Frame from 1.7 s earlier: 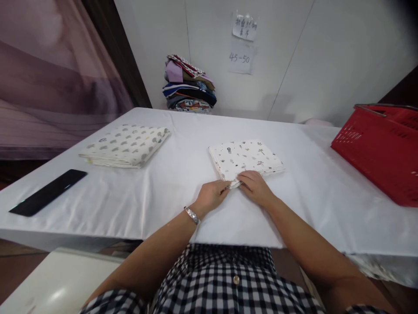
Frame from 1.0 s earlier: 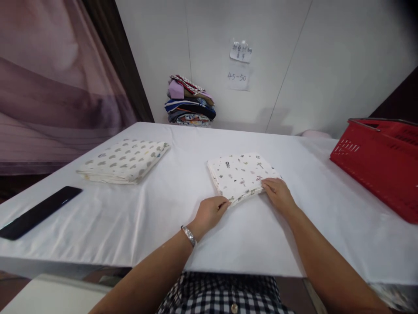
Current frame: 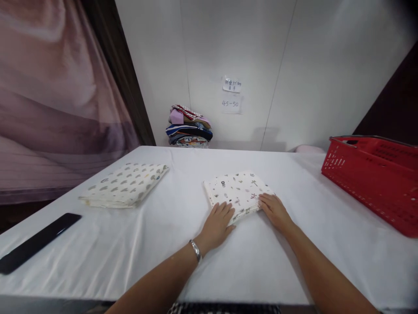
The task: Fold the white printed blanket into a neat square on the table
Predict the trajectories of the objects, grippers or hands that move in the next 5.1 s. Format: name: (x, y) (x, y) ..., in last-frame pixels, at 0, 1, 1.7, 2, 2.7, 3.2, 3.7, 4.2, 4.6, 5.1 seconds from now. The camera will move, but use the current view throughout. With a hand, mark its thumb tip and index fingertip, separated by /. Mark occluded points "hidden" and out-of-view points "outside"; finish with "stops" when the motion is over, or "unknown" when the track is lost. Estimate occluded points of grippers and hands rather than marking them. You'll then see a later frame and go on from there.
white blanket with small colorful prints: (238, 193) (242, 198) (249, 191) stops
left hand: (235, 227)/(236, 212) (216, 190)/(213, 185) (218, 201)/(222, 198) (217, 203)/(220, 201) (219, 201)/(224, 201) (219, 202)/(223, 202) (220, 201)/(224, 203) (220, 200)/(222, 202) (224, 205)/(228, 208) (224, 204)/(228, 207)
right hand: (261, 202)/(256, 199) (268, 188)/(267, 183) (238, 210)/(236, 208) (238, 211)/(236, 210) (235, 209)/(232, 210) (234, 212)/(232, 210) (235, 210)/(232, 210) stops

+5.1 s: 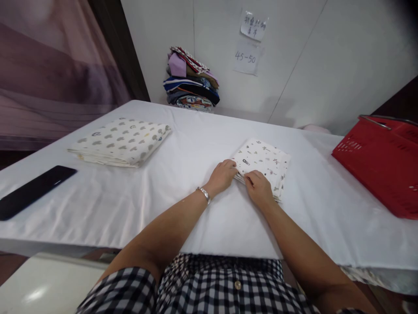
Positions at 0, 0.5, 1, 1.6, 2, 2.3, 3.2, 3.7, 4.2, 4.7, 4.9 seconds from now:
left hand: (234, 173)/(237, 176) (235, 172)/(237, 175) (236, 175)/(239, 174) (236, 172)/(237, 174) (232, 173)/(239, 165) (232, 171)/(237, 169) (234, 173)/(239, 176) (235, 174)/(239, 176) (225, 173)/(232, 167) stops

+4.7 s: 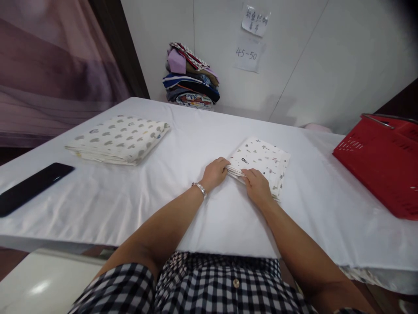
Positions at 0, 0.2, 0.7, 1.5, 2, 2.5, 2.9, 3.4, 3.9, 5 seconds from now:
white blanket with small colorful prints: (261, 162) (261, 163) (260, 164) (261, 171) (261, 169) (259, 170) stops
left hand: (225, 169)/(231, 166) (224, 169)/(231, 166) (223, 169)/(231, 168) (233, 193)/(241, 192) (267, 183)/(265, 173) (267, 182)/(264, 170) (266, 181)/(263, 170) (274, 174)/(271, 165) (280, 157)/(273, 161) unknown
right hand: (246, 178)/(240, 171) (245, 178)/(240, 172) (245, 181)/(239, 175) (289, 206)/(279, 195) (287, 170)/(283, 172) (278, 165)/(280, 167) (278, 165)/(278, 168) (281, 165)/(281, 169) (281, 165)/(280, 167) (282, 162)/(279, 164)

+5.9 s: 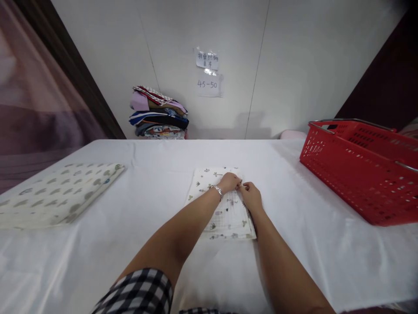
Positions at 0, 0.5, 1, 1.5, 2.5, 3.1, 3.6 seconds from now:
left hand: (240, 182)/(240, 186) (242, 173)/(238, 174) (239, 174)/(237, 173) (237, 171)/(238, 172) (209, 203)/(210, 195) (201, 217)/(206, 212) (205, 229)/(208, 219)
right hand: (240, 186)/(242, 186) (241, 187)/(241, 187) (241, 187)/(241, 187) (241, 186)/(241, 186) (243, 188)/(246, 195) (245, 213)/(250, 215) (242, 214)/(248, 215)

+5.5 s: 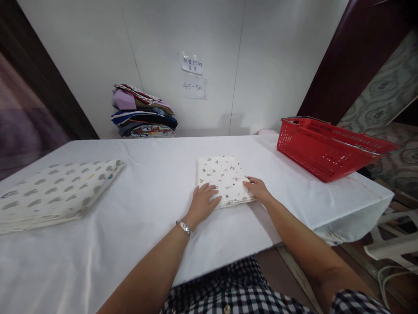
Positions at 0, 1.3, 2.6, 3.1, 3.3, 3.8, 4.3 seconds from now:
left hand: (220, 198)/(220, 193) (226, 204)/(226, 198) (225, 202)/(225, 199) (225, 201)/(227, 205) (225, 204)/(228, 203) (223, 206)/(230, 202) (224, 207)/(230, 202)
right hand: (244, 182)/(247, 186) (252, 189)/(252, 184) (254, 196)/(247, 195) (257, 199)/(250, 197) (257, 202)/(249, 197) (239, 196)/(234, 188) (226, 187)/(228, 178)

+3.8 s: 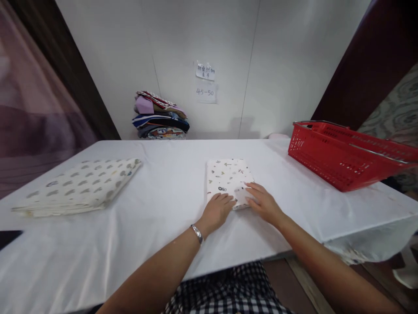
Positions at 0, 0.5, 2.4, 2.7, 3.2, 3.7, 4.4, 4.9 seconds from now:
white blanket with small colorful prints: (231, 182) (228, 181) (237, 197) (240, 201) (243, 195) (228, 182) stops
left hand: (230, 207)/(238, 204) (231, 208)/(238, 204) (226, 208)/(214, 191) (213, 192)/(208, 187) (211, 178)/(209, 176) (202, 177)/(201, 176) (206, 163)/(207, 163) (207, 161)/(206, 164)
right hand: (247, 199)/(242, 190) (234, 189)/(237, 181) unknown

